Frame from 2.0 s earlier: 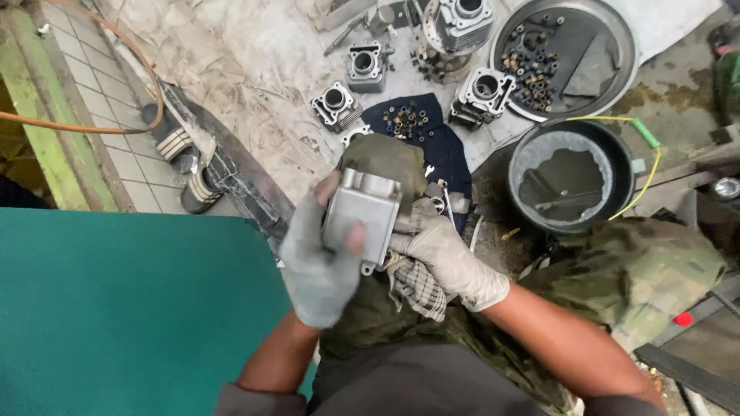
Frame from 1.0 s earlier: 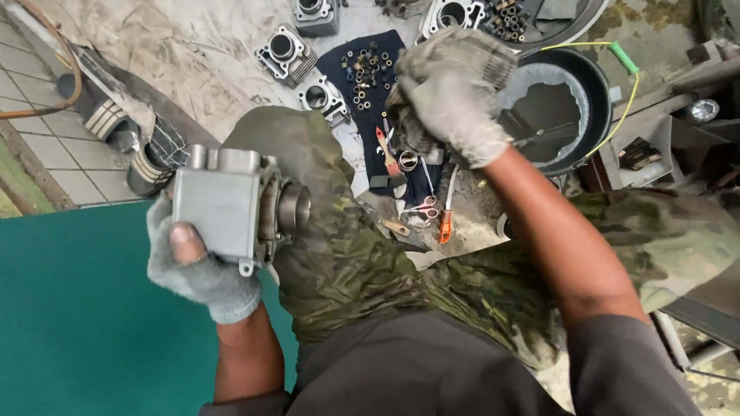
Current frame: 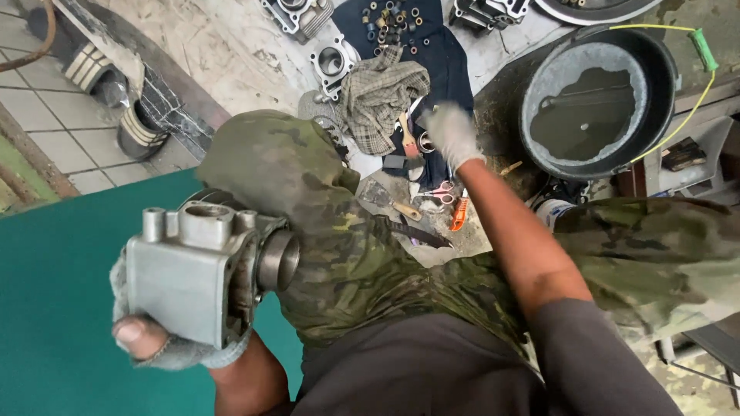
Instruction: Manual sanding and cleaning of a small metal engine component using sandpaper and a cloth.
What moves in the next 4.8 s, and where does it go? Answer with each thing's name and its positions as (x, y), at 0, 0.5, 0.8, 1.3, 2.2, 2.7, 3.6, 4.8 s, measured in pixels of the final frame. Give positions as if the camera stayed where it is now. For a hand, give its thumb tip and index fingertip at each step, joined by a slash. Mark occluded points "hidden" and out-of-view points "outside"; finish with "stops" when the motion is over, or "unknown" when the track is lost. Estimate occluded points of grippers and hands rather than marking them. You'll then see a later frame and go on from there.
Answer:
smooth silver engine cylinder block: (202, 275) (195, 283) (202, 284) (237, 272) (372, 262) (543, 278) (562, 209) (548, 217)
folded gray sandpaper piece: (400, 165) (394, 164) (387, 166) (387, 129) (547, 268) (665, 328) hidden (549, 234)
left hand: (142, 310)/(155, 263) (133, 282)/(144, 243) (129, 283)/(140, 240) (174, 314)/(181, 291) (315, 263)/(326, 253) (511, 253)/(508, 264) (537, 248)/(545, 233) (539, 259)/(543, 171)
right hand: (422, 120)/(432, 134) (387, 164)/(399, 169) (385, 164)/(394, 164) (395, 119)/(394, 115) (548, 244)/(542, 210) (682, 309)/(693, 305) (528, 254)/(571, 213) (514, 277)/(536, 245)

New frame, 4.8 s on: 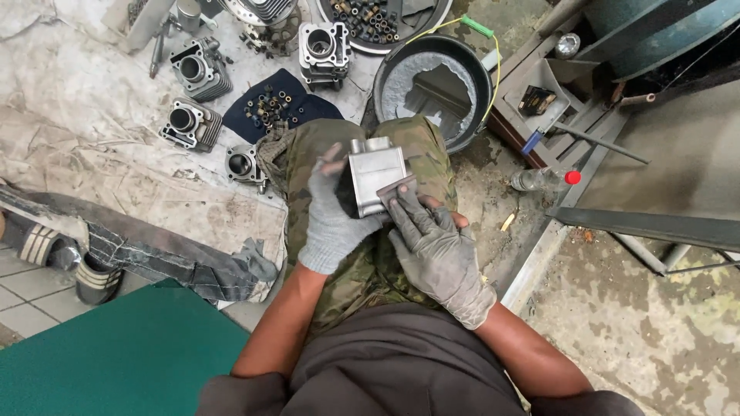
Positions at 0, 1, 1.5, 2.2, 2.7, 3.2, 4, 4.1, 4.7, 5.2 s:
folded gray sandpaper piece: (395, 191) (414, 183) (406, 186) (397, 190) hidden hidden (394, 189) stops
left hand: (392, 211)/(352, 147) (400, 215)/(365, 150) (396, 217)/(368, 157) (390, 204)/(366, 148) (389, 208)/(366, 147) (389, 212)/(365, 150) (391, 209)/(364, 148) (395, 218)/(366, 151) (390, 208)/(361, 146) (390, 202)/(361, 147)
right hand: (393, 238)/(387, 203) (422, 184)/(420, 187) (378, 200)/(397, 160) (383, 224)/(396, 183) (371, 183)/(384, 147) (384, 209)/(392, 168) (378, 225)/(392, 183) (381, 234)/(397, 193) (374, 195)/(385, 156) (380, 228)/(392, 188)

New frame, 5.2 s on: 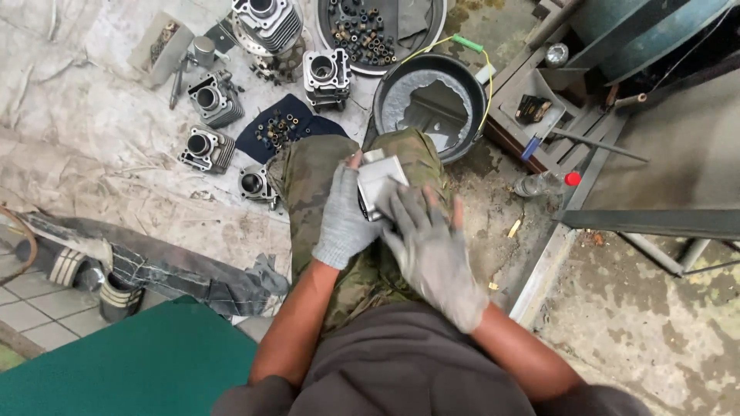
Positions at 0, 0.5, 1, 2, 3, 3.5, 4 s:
folded gray sandpaper piece: (390, 194) (398, 188) (390, 160) (400, 188) hidden hidden (379, 197)
left hand: (390, 204)/(360, 153) (390, 219)/(363, 159) (390, 220)/(362, 159) (386, 211)/(353, 154) (385, 207)/(348, 150) (382, 208)/(345, 149) (389, 208)/(347, 150)
right hand: (381, 227)/(391, 190) (385, 221)/(400, 184) (378, 194)/(393, 156) (389, 215)/(400, 181) (378, 192)/(390, 158) (357, 213)/(368, 172) (369, 235)/(378, 195)

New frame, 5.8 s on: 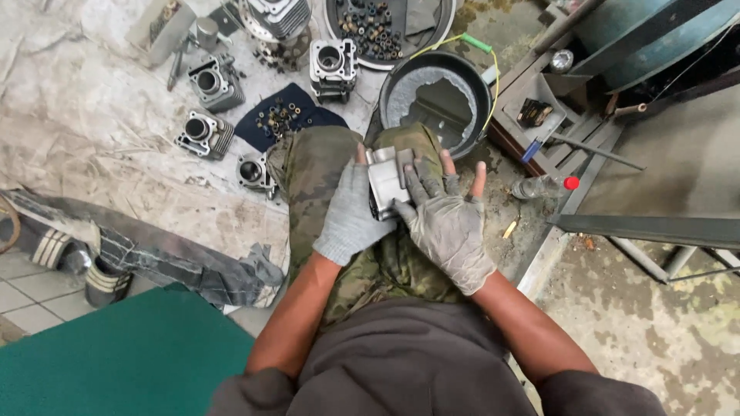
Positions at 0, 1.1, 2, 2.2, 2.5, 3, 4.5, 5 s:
folded gray sandpaper piece: (406, 164) (376, 176) (417, 186) (405, 151) hidden hidden hidden hidden
left hand: (392, 215)/(358, 146) (391, 206)/(358, 148) (393, 213)/(365, 151) (395, 212)/(369, 153) (394, 212)/(369, 151) (394, 214)/(369, 153) (382, 199)/(364, 155) (380, 212)/(361, 159)
right hand: (397, 208)/(405, 168) (359, 220)/(369, 181) (400, 218)/(414, 178) (394, 188)/(405, 148) (400, 203)/(409, 166) (403, 193)/(407, 161) (414, 175)/(391, 152) (369, 201)/(375, 159)

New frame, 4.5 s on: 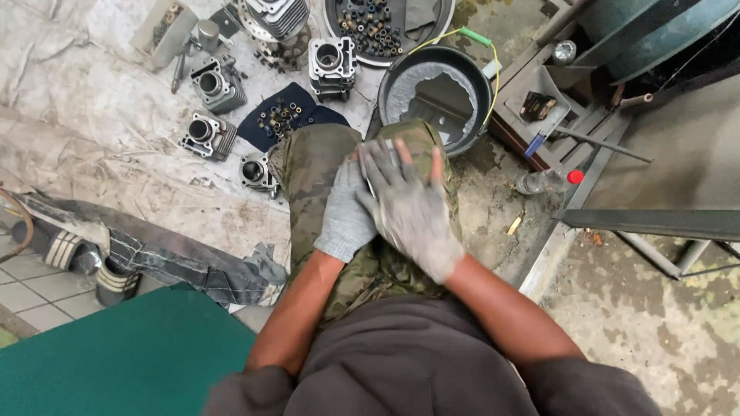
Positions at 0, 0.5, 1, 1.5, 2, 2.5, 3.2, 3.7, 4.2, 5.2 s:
folded gray sandpaper piece: hidden hidden (376, 184) hidden hidden hidden (388, 177) (400, 175) (394, 177) (379, 183)
left hand: (381, 195)/(361, 151) (379, 208)/(358, 155) (376, 203)/(355, 150) (389, 201)/(358, 150) (387, 202)/(360, 151) (392, 197)/(358, 147) (388, 185)/(353, 148) (394, 183)/(353, 145) (381, 189)/(348, 147) (383, 189)/(347, 149)
right hand: (407, 170)/(384, 147) (364, 197)/(369, 154) (363, 223)/(371, 182) (420, 164)/(391, 143) (452, 145)/(412, 134) (388, 207)/(397, 169) (433, 195)/(408, 167) (400, 217)/(406, 179) (459, 174)/(418, 158) (457, 174)/(421, 163)

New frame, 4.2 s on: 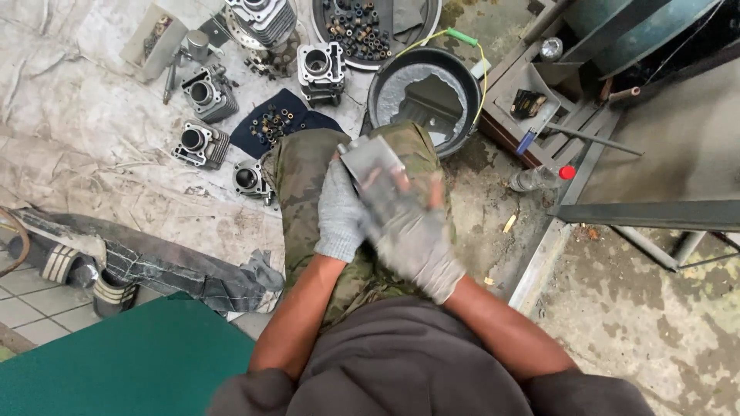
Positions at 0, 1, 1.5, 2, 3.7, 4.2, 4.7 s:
smooth silver engine cylinder block: (371, 165) (370, 166) (370, 170) (369, 170) (381, 187) (374, 184) (381, 186)
folded gray sandpaper piece: (383, 179) (368, 185) (394, 163) hidden hidden hidden (387, 202)
left hand: (373, 192)/(338, 152) (374, 192)/(336, 154) (382, 196)/(341, 151) (380, 195)/(340, 154) (376, 208)/(360, 164) (376, 208)/(359, 165) (383, 203)/(348, 164)
right hand: (447, 174)/(405, 160) (445, 174)/(408, 164) (417, 191)/(413, 160) (441, 178)/(402, 164) (459, 186)/(420, 170) (443, 178)/(403, 158) (379, 243)/(382, 205)

